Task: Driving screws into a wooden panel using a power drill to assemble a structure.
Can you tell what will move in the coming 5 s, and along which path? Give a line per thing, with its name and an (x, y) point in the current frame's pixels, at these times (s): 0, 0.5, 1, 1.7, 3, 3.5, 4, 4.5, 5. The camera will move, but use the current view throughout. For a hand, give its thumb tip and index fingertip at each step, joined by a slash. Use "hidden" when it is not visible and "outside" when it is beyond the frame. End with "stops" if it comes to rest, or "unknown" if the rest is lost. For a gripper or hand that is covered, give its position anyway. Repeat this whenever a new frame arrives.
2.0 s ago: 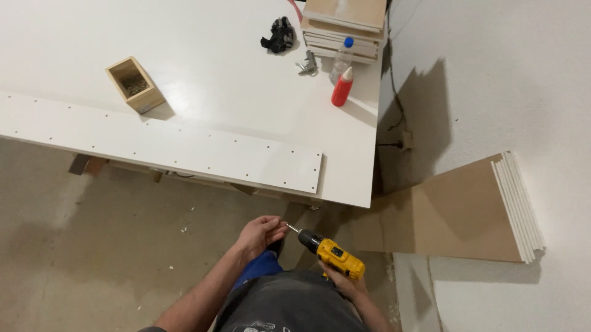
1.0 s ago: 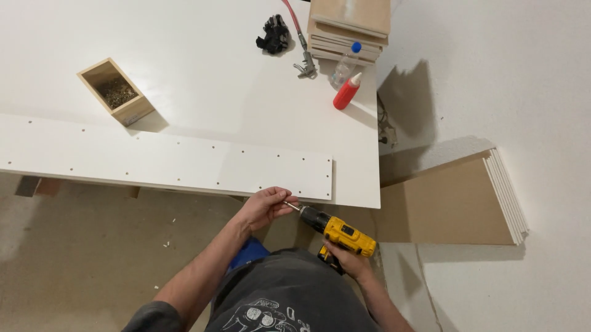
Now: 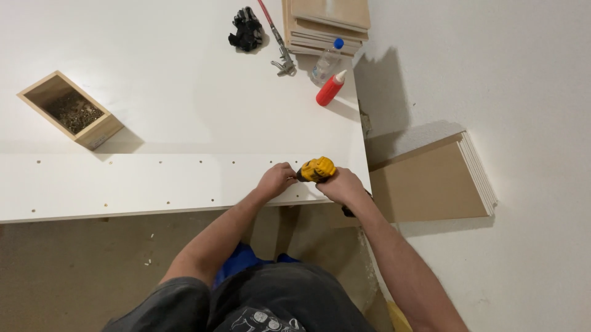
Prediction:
yellow and black cordless drill: (318, 171) (319, 165) (320, 163) (321, 164) (335, 212) (312, 232) (283, 244) (279, 239) (285, 242)
left hand: (295, 182)/(294, 178) (300, 179)/(300, 176) (302, 180)/(301, 177) (301, 181)/(300, 179) (177, 160)/(173, 154) (88, 119)/(89, 120) (88, 122)/(87, 123) (69, 100)/(70, 99) (63, 94)/(70, 90)
right hand: (318, 186)/(326, 190) (320, 179)/(329, 182) (322, 176)/(330, 181) (320, 176)/(328, 179) (331, 221)/(334, 215) (298, 235)/(310, 229) (265, 244)/(271, 248) (262, 240)/(268, 246) (267, 242)/(276, 242)

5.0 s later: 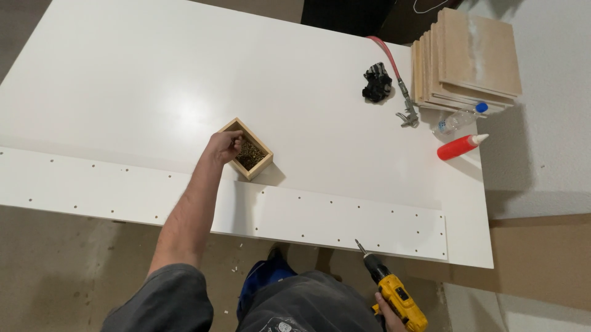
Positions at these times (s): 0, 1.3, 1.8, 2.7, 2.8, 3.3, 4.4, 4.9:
yellow and black cordless drill: (396, 295) (444, 281) (438, 263) (431, 226) (430, 228) (428, 227) (433, 269) (434, 262)
left hand: (238, 135)/(243, 132) (408, 227)/(403, 236) (394, 230)/(398, 237) (372, 231)/(379, 237) (369, 230)/(375, 234) (363, 219)/(370, 226) (373, 217)/(378, 228) (375, 213)/(386, 222)
right hand: (379, 291)/(384, 292) (431, 288)/(432, 282) (438, 275)/(440, 272) (428, 243)/(436, 244) (428, 245)/(437, 244) (431, 242)/(436, 242) (422, 275)/(434, 289) (426, 270)/(431, 271)

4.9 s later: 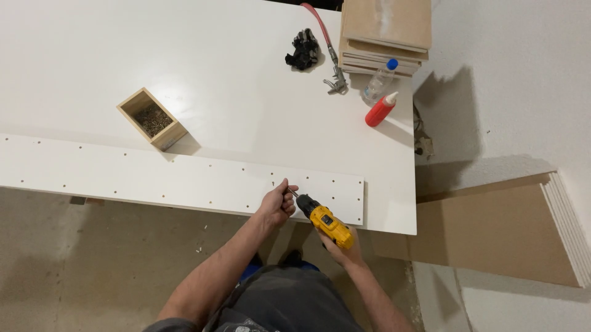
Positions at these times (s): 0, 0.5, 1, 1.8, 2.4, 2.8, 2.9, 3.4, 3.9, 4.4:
yellow and black cordless drill: (328, 223) (316, 229) (289, 192) (278, 175) (281, 179) (293, 202) (300, 214) (306, 224) (304, 215) (297, 218)
small metal screw: (292, 191) (288, 202) (282, 196) (269, 183) (272, 185) (273, 188) (274, 189) hidden hidden hidden
left hand: (286, 179)/(297, 188) (283, 192)/(294, 198) (278, 194)/(278, 195) (271, 181)/(276, 181) (280, 186)/(278, 187) (267, 174)/(265, 174) (258, 173)/(257, 174) (258, 175)/(259, 178) (263, 180)/(265, 177) (262, 186)/(265, 188)
right hand: (318, 231)/(324, 232) (315, 239)/(318, 227) (287, 205)/(298, 205) (270, 188)/(284, 192) (276, 190)/(286, 194) (289, 212)/(294, 216) (290, 223)/(297, 231) (291, 231)/(297, 224) (290, 219)/(299, 230) (287, 221)/(293, 226)

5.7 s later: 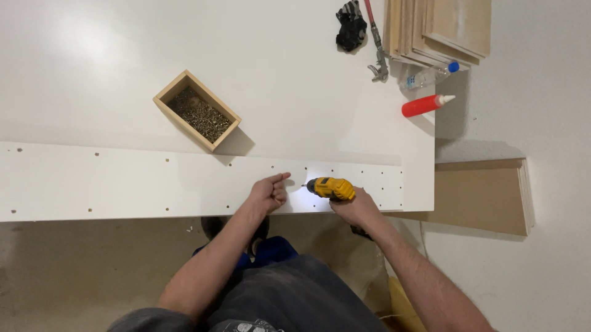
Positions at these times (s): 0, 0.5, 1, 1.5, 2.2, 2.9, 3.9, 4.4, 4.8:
yellow and black cordless drill: (332, 189) (327, 190) (337, 192) (346, 260) (366, 234) (357, 235) (293, 194) stops
left hand: (281, 176)/(289, 175) (278, 161)/(287, 166) (301, 171)/(299, 168) (323, 182)/(314, 181) (323, 204)/(320, 206) (290, 212)/(287, 212) (268, 189)/(270, 183) (268, 189)/(270, 184) (267, 188)/(273, 176)
right hand: (334, 202)/(339, 205) (332, 202)/(336, 206) (336, 207)/(339, 206) (336, 267)/(339, 260) (355, 242)/(356, 241) (350, 246)/(360, 249) (290, 210)/(303, 209) (291, 207)/(300, 209) (293, 205)/(301, 208)

